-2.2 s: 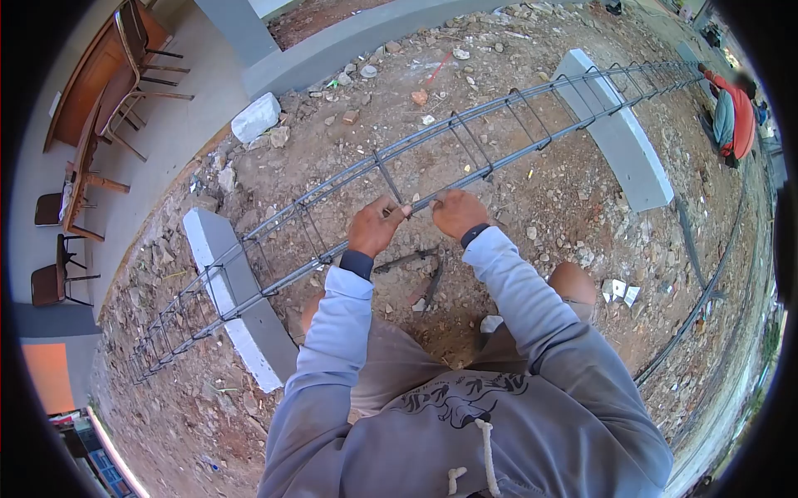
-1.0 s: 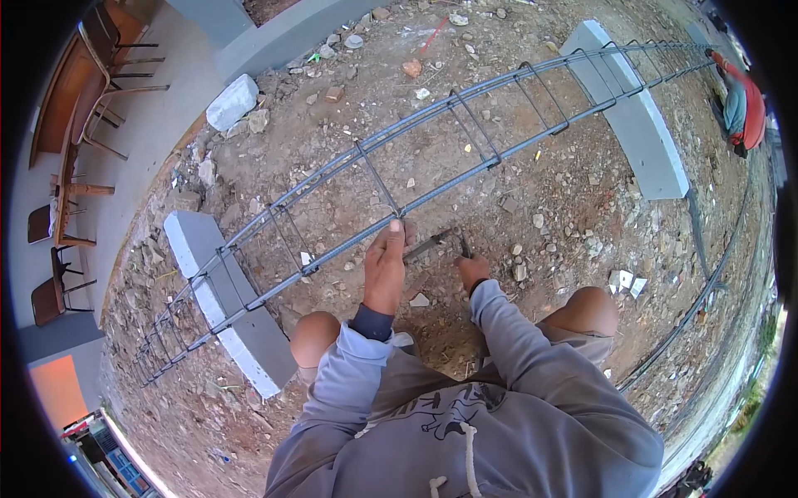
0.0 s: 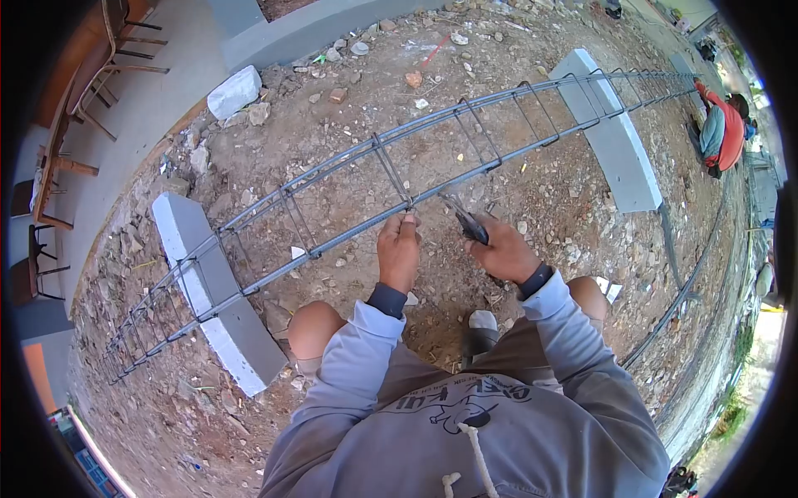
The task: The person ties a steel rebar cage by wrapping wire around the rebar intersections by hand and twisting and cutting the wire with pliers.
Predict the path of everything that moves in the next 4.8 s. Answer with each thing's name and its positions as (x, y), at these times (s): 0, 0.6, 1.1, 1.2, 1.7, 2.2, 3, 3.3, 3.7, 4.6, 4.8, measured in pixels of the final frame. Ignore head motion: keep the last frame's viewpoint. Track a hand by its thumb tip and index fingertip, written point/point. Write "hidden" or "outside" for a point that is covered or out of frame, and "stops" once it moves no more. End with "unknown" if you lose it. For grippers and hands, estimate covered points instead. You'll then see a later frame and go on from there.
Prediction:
dark metal pliers: (468, 222) (452, 219) (456, 257) (456, 262) (466, 237) (458, 243) (462, 232) (462, 236) (461, 241) (458, 242) (459, 254)
left hand: (409, 217)/(418, 225) (412, 218)/(421, 227) (422, 218)/(434, 225) (441, 225)/(457, 240) (442, 206)/(459, 218) (450, 210)/(456, 223) (437, 196)/(450, 209) (438, 196)/(449, 212) (442, 213)/(452, 222) (439, 204)/(456, 211) (440, 213)/(458, 214)
right hand: (472, 244)/(472, 224) (468, 242)/(470, 203) (440, 252)/(444, 265) (442, 243)/(443, 266) (469, 272)/(500, 224) (470, 272)/(471, 255) (482, 258)/(492, 239) (479, 260)/(485, 243) (470, 275)/(478, 272) (468, 271)/(489, 256) (469, 265)/(483, 267)

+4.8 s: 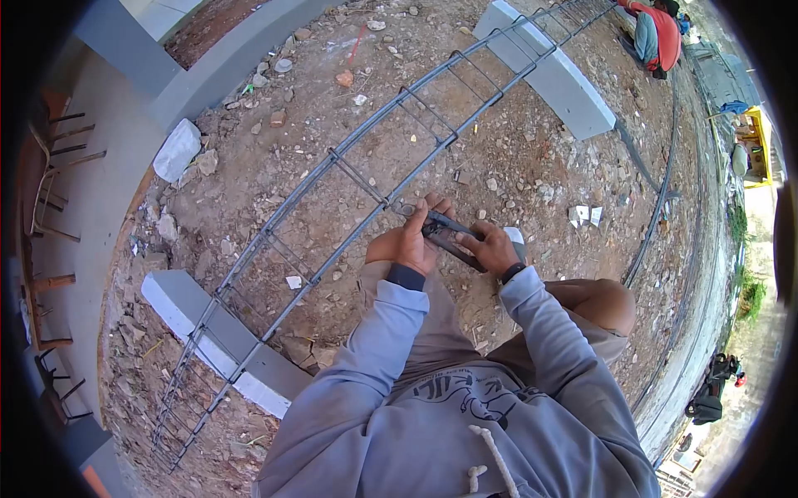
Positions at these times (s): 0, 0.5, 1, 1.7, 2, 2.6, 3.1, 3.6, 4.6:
dark metal pliers: (446, 233) (444, 223) (443, 221) (446, 226) (448, 240) (447, 229) (446, 242) (503, 185) (526, 39)
thin steel tie wire: (398, 210) (399, 208) (398, 210) (399, 210) (402, 212) (399, 210) (415, 223) (477, 225) (497, 148)
left hand: (416, 202)/(432, 197) (422, 205)/(428, 200) (422, 200)/(428, 199) (421, 202)/(432, 203) (421, 211)/(440, 209) (416, 202)/(434, 209) (411, 217)/(427, 218) (476, 201)/(484, 211) (489, 136)/(498, 152)
right hand: (458, 239)/(471, 236) (465, 231)/(478, 223) (467, 241)/(485, 205) (471, 244)/(474, 231) (460, 265)/(462, 272) (472, 253)/(476, 238) (466, 253)/(452, 252) (506, 195)/(490, 195) (532, 54)/(543, 45)

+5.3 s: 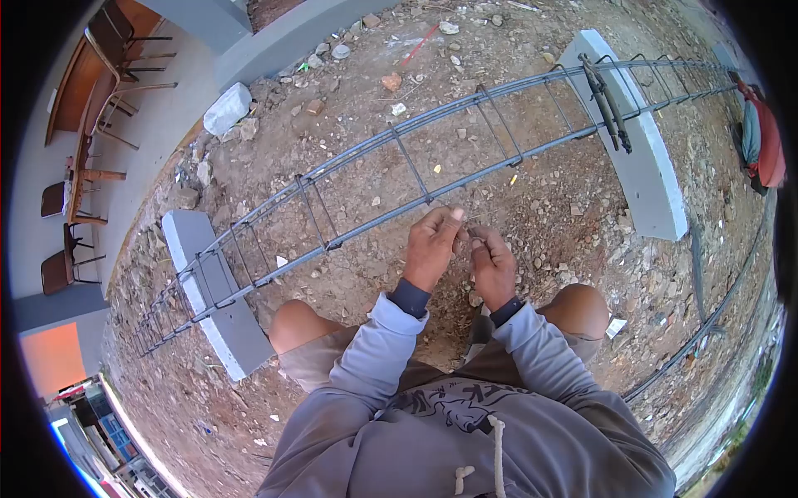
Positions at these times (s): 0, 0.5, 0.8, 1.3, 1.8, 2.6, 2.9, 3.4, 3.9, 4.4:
thin steel tie wire: (460, 220) (427, 202) (431, 201) (425, 200) (427, 210) (419, 205) (420, 201) stops
left hand: (459, 211)/(465, 221) (408, 196)/(409, 185) (418, 190)/(418, 172) (418, 188)/(418, 184) (413, 233)/(426, 220) (419, 213)/(409, 201) (421, 207)/(417, 190) (411, 189)/(414, 178) (415, 192)/(416, 197) (410, 184)/(414, 182)
right hand: (476, 247)/(472, 234) (442, 215)/(432, 208) (439, 212)/(431, 206) (432, 207)/(436, 208) (433, 204)/(437, 209) (426, 203)/(433, 208) stops

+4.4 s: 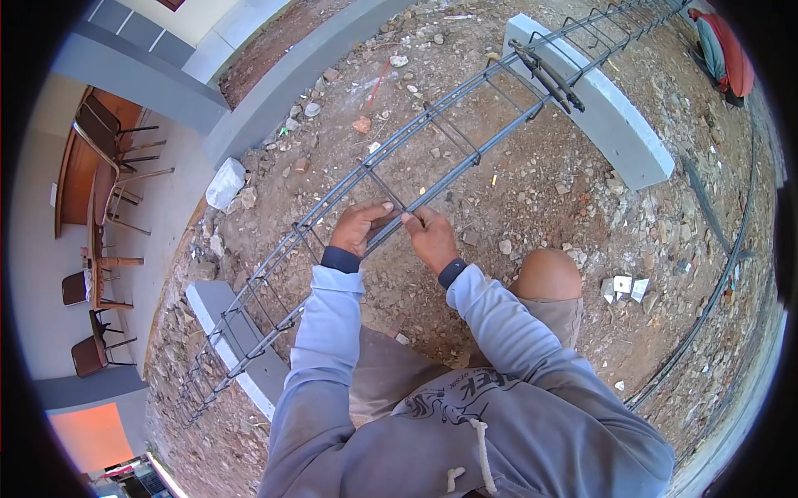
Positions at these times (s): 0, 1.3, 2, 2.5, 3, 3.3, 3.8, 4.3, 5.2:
dark metal pliers: (546, 76) (546, 76) (546, 76) (538, 71) (550, 67) (482, 172) (464, 230) (457, 235) (459, 242)
thin steel tie wire: (399, 215) (410, 231) (416, 232) (419, 238) (413, 226) (415, 223) (419, 223) (420, 224) (416, 218)
left hand: (387, 205)/(392, 204) (403, 212)/(398, 222) (402, 213)/(396, 217) (392, 235)/(408, 236) (401, 221)/(416, 223) (408, 216)/(419, 228) (410, 228)/(422, 228) (412, 228)/(425, 231) (424, 201)/(434, 217)
right hand: (406, 216)/(414, 227) (414, 255)/(415, 247) (435, 230)/(439, 230) (553, 105)/(559, 84) (538, 111)/(536, 109) (485, 201)/(492, 197) (488, 255)/(477, 218) (485, 258)/(472, 220) (477, 279)/(490, 234)

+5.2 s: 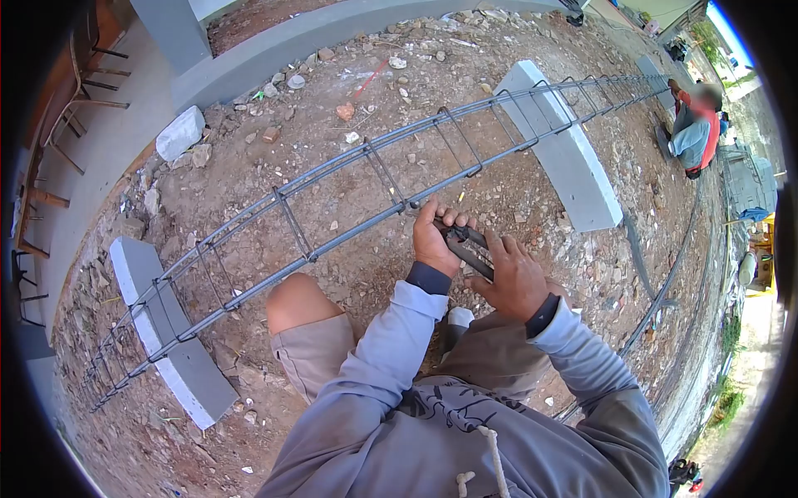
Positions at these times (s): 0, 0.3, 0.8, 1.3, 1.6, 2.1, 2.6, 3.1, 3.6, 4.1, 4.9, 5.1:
dark metal pliers: (463, 240) (461, 242) (462, 239) (462, 246) (470, 238) (465, 222) (464, 225) (461, 225) (465, 225) (465, 237) (471, 235) (468, 224)
left hand: (432, 196)/(439, 212) (428, 201)/(443, 216) (430, 204)/(453, 210) (433, 203)/(448, 222) (437, 199)/(456, 205) (431, 187)/(445, 200) (433, 193)/(448, 202) (426, 194)/(445, 200) (422, 190)/(441, 202) (430, 205)/(444, 211) (427, 204)/(437, 206) (426, 199)/(436, 201)
right hand: (474, 277)/(493, 238) (476, 278)/(486, 263) (478, 282)/(496, 228) (486, 277)/(492, 262) (485, 260)/(486, 276) (500, 244)/(511, 209) (486, 247)/(498, 240) (484, 257)/(498, 224) (500, 244)/(503, 226) (472, 267)/(482, 275) (473, 257)/(481, 261) (480, 252)/(490, 227)

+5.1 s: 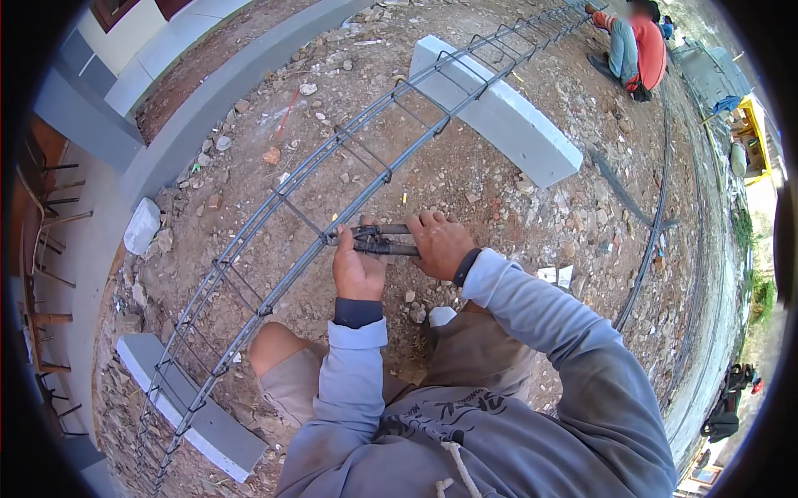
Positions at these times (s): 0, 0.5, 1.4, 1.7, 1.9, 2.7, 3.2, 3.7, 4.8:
dark metal pliers: (379, 239) (383, 242) (380, 252) (377, 258) (375, 260) (425, 216) (540, 120) (546, 111) (546, 111)
thin steel tie wire: (334, 238) (335, 237) (338, 247) (337, 246) (335, 245) (357, 259) (396, 239) (395, 193) (385, 176)
left hand: (341, 225)/(354, 223) (347, 238)/(353, 237) (343, 250)/(353, 253) (337, 253)/(348, 256) (338, 254)/(346, 257) (351, 256)/(357, 261) (379, 220)/(383, 227) (372, 178)/(376, 183) (378, 168)/(371, 164)
right hand: (414, 257)/(417, 229) (409, 268)/(405, 255) (408, 268)/(396, 251) (402, 275)/(384, 252) (398, 279)/(393, 264) (435, 233)/(441, 228) (532, 135)/(548, 133) (475, 139)/(475, 126) (395, 177)/(387, 176)

